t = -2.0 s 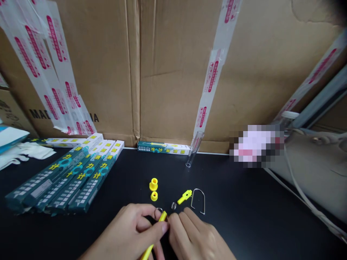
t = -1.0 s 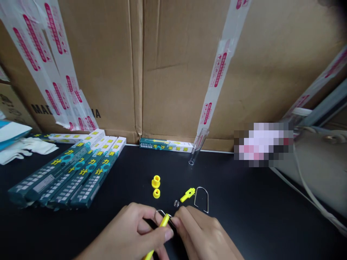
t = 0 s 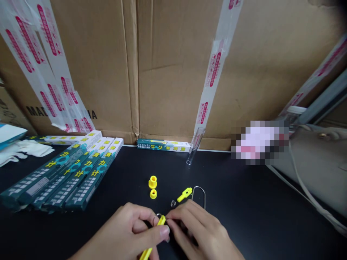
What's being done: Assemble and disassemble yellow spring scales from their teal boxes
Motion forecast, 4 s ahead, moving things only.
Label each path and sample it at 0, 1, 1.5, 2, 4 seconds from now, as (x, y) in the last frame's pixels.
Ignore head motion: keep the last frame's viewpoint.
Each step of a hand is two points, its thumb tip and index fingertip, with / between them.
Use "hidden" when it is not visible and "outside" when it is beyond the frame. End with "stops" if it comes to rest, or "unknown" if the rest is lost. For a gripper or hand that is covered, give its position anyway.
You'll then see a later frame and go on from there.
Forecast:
yellow plunger rod with spring and end cap: (152, 240) (147, 248) (150, 228) hidden (158, 199)
metal wire hook: (161, 216) (165, 229) (170, 216) (172, 221) (123, 173)
left hand: (175, 227)/(162, 241) (172, 236)/(154, 243) (171, 218)/(156, 229) (171, 217)/(162, 236) (148, 182)/(143, 186)
right hand: (173, 220)/(166, 224) (172, 225)/(168, 237) (174, 207)/(183, 227) (180, 198)/(174, 209) (171, 215)/(166, 215)

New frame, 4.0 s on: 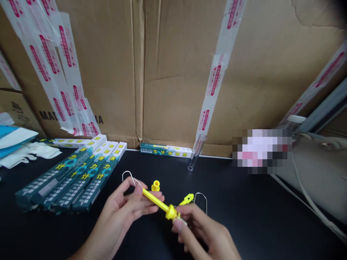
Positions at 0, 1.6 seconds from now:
yellow plunger rod with spring and end cap: (160, 204) (155, 226)
left hand: (152, 186)/(147, 190) (171, 240)/(167, 226)
right hand: (173, 220)/(168, 220) (175, 235)/(180, 232)

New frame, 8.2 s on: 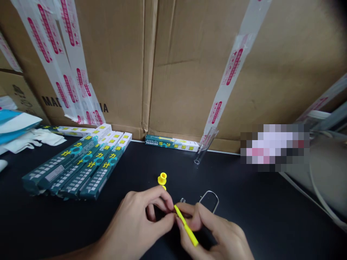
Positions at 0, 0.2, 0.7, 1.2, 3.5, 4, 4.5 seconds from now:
yellow plunger rod with spring and end cap: hidden hidden hidden hidden (162, 220) (141, 245) hidden
flat yellow threaded connector: (186, 225) (187, 226) (187, 226) (188, 227) hidden (190, 214) (185, 219)
left hand: (170, 216)/(170, 216) (171, 216)/(171, 217) (171, 217)/(172, 216) (171, 217)/(172, 217) (175, 219)/(170, 210) (174, 210)/(173, 217) (176, 212)/(174, 224)

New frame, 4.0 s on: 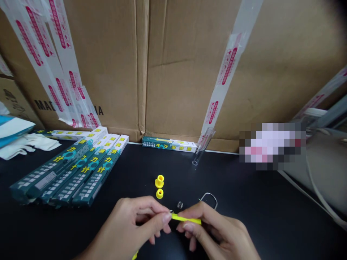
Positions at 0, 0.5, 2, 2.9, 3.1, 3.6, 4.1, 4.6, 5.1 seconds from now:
yellow plunger rod with spring and end cap: (136, 254) hidden (141, 242) (141, 248) (147, 245) (146, 248) (140, 246) stops
flat yellow threaded connector: (187, 220) (182, 225) (173, 203) (176, 211) (176, 215) (179, 221) (175, 207) (173, 205) (174, 200)
small metal coil spring: (181, 205) (181, 205) (181, 205) (187, 202) (179, 213) (178, 222) hidden hidden hidden
clear plastic scale tube: (203, 147) (203, 147) (203, 147) (203, 147) (203, 147) (203, 147) (203, 147) (202, 149) (207, 162)
left hand: (171, 215)/(171, 223) (173, 218)/(171, 229) (176, 208)/(169, 221) (176, 218)/(168, 228) (174, 220)/(168, 230) (173, 225)/(170, 236) (175, 212)/(170, 223) (173, 216)/(170, 210) (176, 211)/(164, 212)
right hand: (183, 218)/(178, 227) (198, 228)/(184, 236) (181, 208)/(173, 201) (185, 205)/(179, 199) (179, 212)/(174, 208) (173, 224)/(173, 222) (208, 167)/(213, 164) (196, 159)/(197, 155) (197, 175)/(187, 166)

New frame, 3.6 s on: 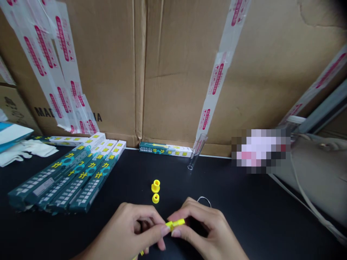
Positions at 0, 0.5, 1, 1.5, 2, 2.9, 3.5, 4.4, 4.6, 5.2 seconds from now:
yellow plunger rod with spring and end cap: (142, 253) (136, 250) (138, 251) (137, 250) (133, 255) (137, 252) (131, 254) (153, 216) (167, 201) (170, 200)
flat yellow threaded connector: (174, 225) (171, 211) (169, 209) (169, 204) (169, 207) (170, 207) (175, 209) (190, 189) (201, 178) (203, 176)
clear plastic scale tube: (197, 152) (197, 152) (197, 154) (199, 167) (196, 175) (189, 190) (182, 203) (198, 185) (208, 175) (208, 173)
left hand: (168, 229)/(165, 240) (170, 215)/(165, 227) (168, 219)/(166, 215) (171, 214)/(160, 216) (169, 216)/(160, 217) (166, 230)/(153, 187) (167, 244)/(152, 194) (164, 216)/(160, 199) (162, 226)/(165, 197) (160, 217)/(160, 194)
right hand: (168, 227)/(169, 226) (201, 172)/(207, 168) (191, 164)/(192, 160) (190, 179)/(181, 171) (186, 189)/(178, 179) (173, 210)/(165, 197) (162, 225)/(158, 210) (182, 196)/(175, 185) (192, 182)/(185, 174) (192, 184)/(183, 176)

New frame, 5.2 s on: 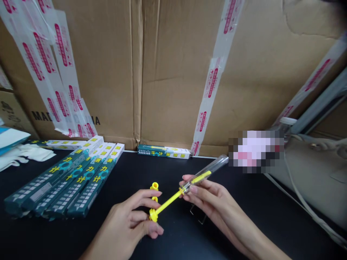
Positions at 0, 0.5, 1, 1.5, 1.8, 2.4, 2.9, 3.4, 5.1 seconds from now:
yellow plunger rod with spring and end cap: (169, 202) (173, 205) (172, 207) (169, 209) (169, 209) (172, 211) (171, 215) (147, 257) (149, 244)
flat yellow threaded connector: (201, 178) (206, 176) (204, 176) (193, 168) (195, 170) (200, 174) (195, 180) (170, 210) (197, 221)
clear plastic scale tube: (204, 175) (185, 194) (183, 196) (178, 194) (178, 195) (182, 198) (179, 202) (167, 218) (181, 230)
left hand: (158, 220)/(158, 197) (161, 230)/(156, 201) (159, 231)/(151, 214) (156, 226)/(143, 222) (156, 225)/(143, 225) (155, 230)/(141, 228) (162, 229)/(147, 246) (154, 199)/(153, 224) (172, 247)/(173, 233)
right hand: (189, 186)/(181, 178) (168, 212)/(162, 202) (167, 216)/(160, 207) (159, 224)/(153, 213) (157, 225)/(156, 216) (156, 235)/(160, 223) (159, 242)/(155, 223) outside/(142, 252) outside/(154, 254)

